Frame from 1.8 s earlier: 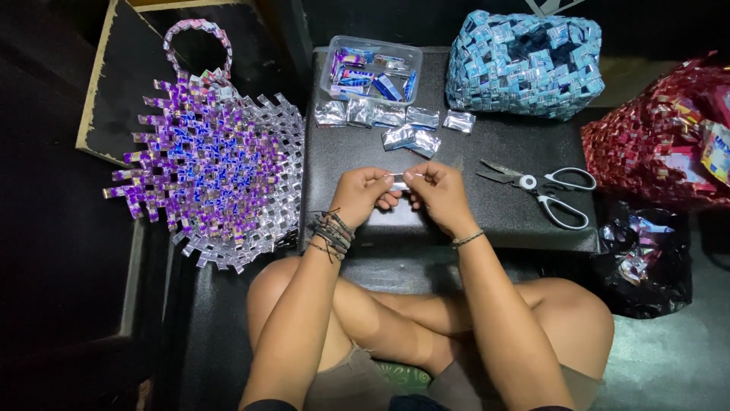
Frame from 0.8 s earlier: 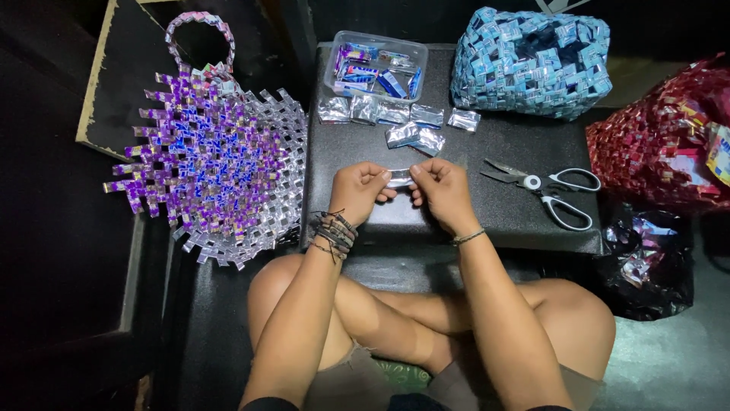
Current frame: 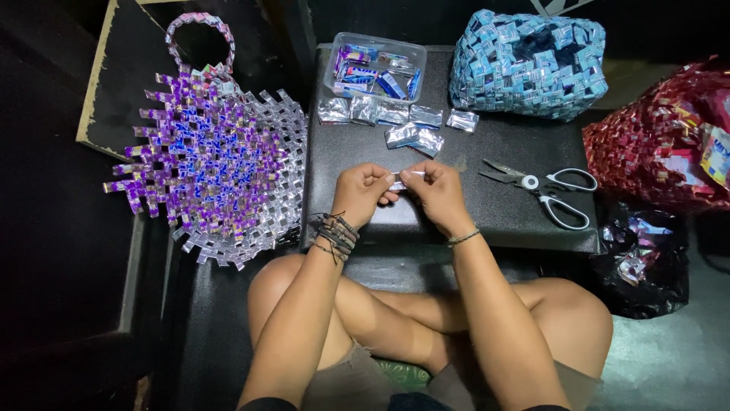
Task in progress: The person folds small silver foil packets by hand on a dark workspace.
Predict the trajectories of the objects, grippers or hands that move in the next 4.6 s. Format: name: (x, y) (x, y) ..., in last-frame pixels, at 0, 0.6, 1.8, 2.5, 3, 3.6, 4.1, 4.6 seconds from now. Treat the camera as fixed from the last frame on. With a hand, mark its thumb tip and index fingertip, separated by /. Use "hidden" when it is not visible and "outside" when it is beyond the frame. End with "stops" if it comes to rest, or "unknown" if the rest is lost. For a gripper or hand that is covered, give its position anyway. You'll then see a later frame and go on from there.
small silver foil packet: (399, 180) (403, 182) (389, 188) (386, 189) (389, 188) stops
left hand: (390, 179)/(391, 178) (396, 182)/(396, 181) (378, 182)/(372, 189) (380, 183)/(375, 187) (381, 180)/(371, 187) (371, 184)/(364, 189) (378, 187)/(367, 187) (381, 190)/(366, 190)
right hand: (403, 173)/(406, 175) (405, 175)/(407, 180) (397, 180)/(408, 190) (397, 185)/(398, 188) (401, 184)/(410, 190) (415, 185)/(413, 188) stops

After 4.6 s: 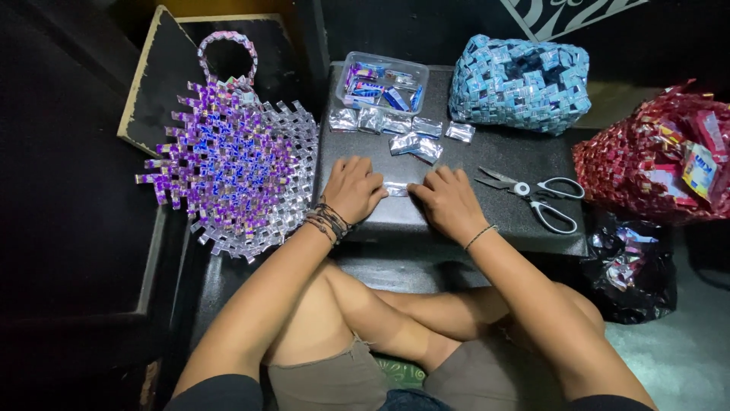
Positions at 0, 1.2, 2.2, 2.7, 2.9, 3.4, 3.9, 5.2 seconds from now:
small silver foil packet: (396, 188) (388, 187) (394, 190) (390, 188) (389, 179) (385, 179) (400, 180) (404, 189)
left hand: (385, 191)/(371, 190) (383, 192)/(369, 190) (383, 190)/(377, 184) (378, 184)/(379, 181) (380, 180)/(379, 164) (380, 178)/(376, 162) (390, 183)/(391, 166) (385, 183)/(397, 179)
right hand: (420, 190)/(413, 189) (401, 188)/(399, 185) (398, 195)/(408, 185) (402, 186)/(403, 182) (404, 176)/(400, 166) (394, 181)/(393, 172) (408, 169)/(405, 179) (402, 205)/(422, 181)

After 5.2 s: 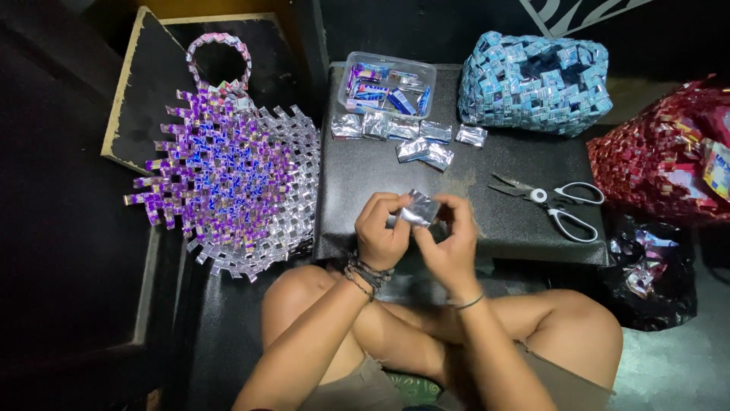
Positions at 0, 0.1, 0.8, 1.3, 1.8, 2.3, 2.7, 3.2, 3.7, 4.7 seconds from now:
small silver foil packet: (419, 209) (421, 211) (423, 224) (430, 243) (437, 268) (439, 276) (440, 286) (440, 307) (452, 306) (455, 276)
left hand: (399, 204)/(411, 200) (404, 204)/(412, 203) (408, 212)/(422, 205) (426, 242)/(424, 235) (429, 268)/(431, 263) (437, 274)/(432, 269) (434, 280)/(431, 280) (428, 315)/(432, 302) (437, 295)/(430, 298) (447, 274)/(428, 274)
right hand: (415, 225)/(437, 200) (421, 221)/(446, 196) (438, 228)/(438, 210) (442, 245)/(442, 239) (448, 296)/(453, 274) (463, 275)/(454, 283) (463, 289)/(455, 294) (456, 298)/(461, 311) (473, 304)/(472, 312) (480, 277)/(466, 273)

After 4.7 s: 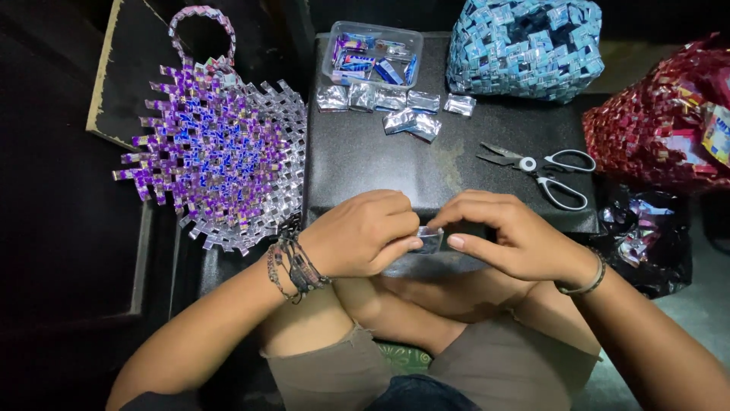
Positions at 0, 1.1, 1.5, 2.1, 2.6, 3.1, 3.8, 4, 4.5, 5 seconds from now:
small silver foil packet: (427, 239) (409, 169) (404, 164) (397, 170) (401, 166) (399, 170) (397, 169) (396, 169) (397, 166) (399, 172)
left hand: (418, 237)/(400, 238) (409, 168)/(404, 171) (399, 163)/(399, 173) (379, 163)/(394, 165) (396, 167)/(396, 166) (387, 166)/(391, 166) (383, 164)/(387, 163) (384, 166)/(387, 166) (378, 162)/(386, 154) (394, 174)/(391, 168)
right hand: (451, 238)/(439, 236) (419, 170)/(431, 154) (405, 162)/(407, 153) (409, 162)/(410, 160) (403, 166)/(405, 160) (410, 163)/(409, 165) (408, 167)/(412, 154) (406, 165)/(407, 165) (417, 163)/(412, 160) (411, 173)/(415, 167)

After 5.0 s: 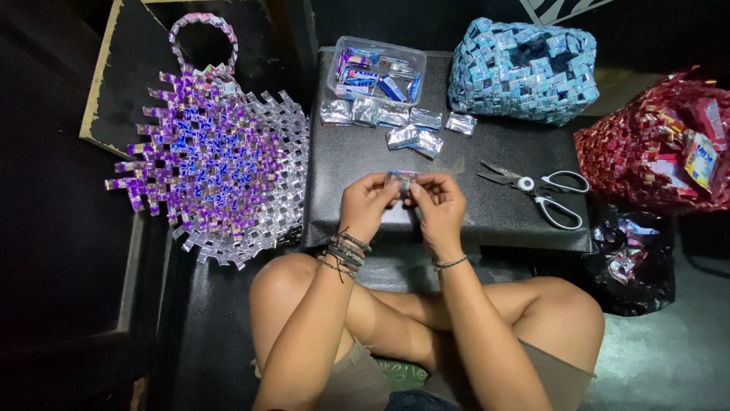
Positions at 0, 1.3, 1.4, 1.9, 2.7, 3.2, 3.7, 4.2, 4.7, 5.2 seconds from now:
right hand: (414, 185)/(418, 179) (423, 186)/(418, 177) (424, 187)/(419, 179) (423, 187)/(416, 185) (428, 184)/(415, 179) (407, 183)/(409, 183) (412, 183)/(414, 181) (415, 180)/(417, 176) (420, 176)/(417, 173) (405, 172)/(409, 175)

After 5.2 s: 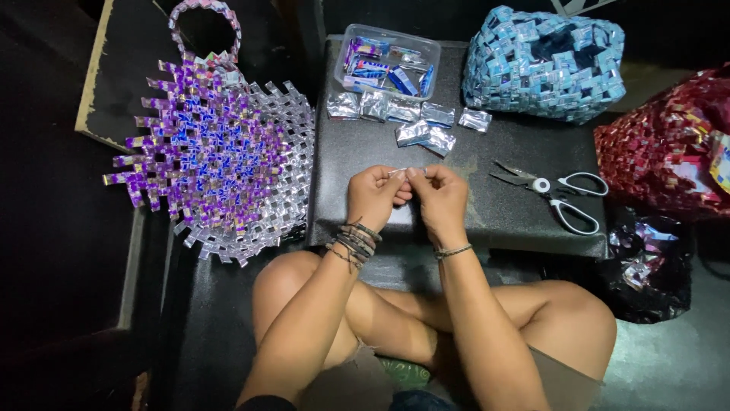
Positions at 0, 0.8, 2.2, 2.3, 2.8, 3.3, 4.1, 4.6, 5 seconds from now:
small silver foil packet: (406, 174) (396, 165) (391, 167) (395, 168) (393, 169) (397, 166) (397, 181) (402, 197) (404, 201)
left hand: (400, 175)/(401, 177) (375, 164)/(392, 171) (363, 160)/(388, 171) (383, 162)/(392, 169) (381, 162)/(386, 167) (382, 162)/(385, 167) (390, 175)/(392, 177) (389, 195)/(391, 200) (390, 200)/(390, 203)
right hand: (411, 171)/(415, 174) (417, 165)/(407, 165) (418, 161)/(408, 171) (418, 162)/(409, 172) (403, 168)/(406, 163) (414, 154)/(399, 165) (398, 180)/(403, 183) (419, 201)/(420, 201) (421, 204)/(423, 205)

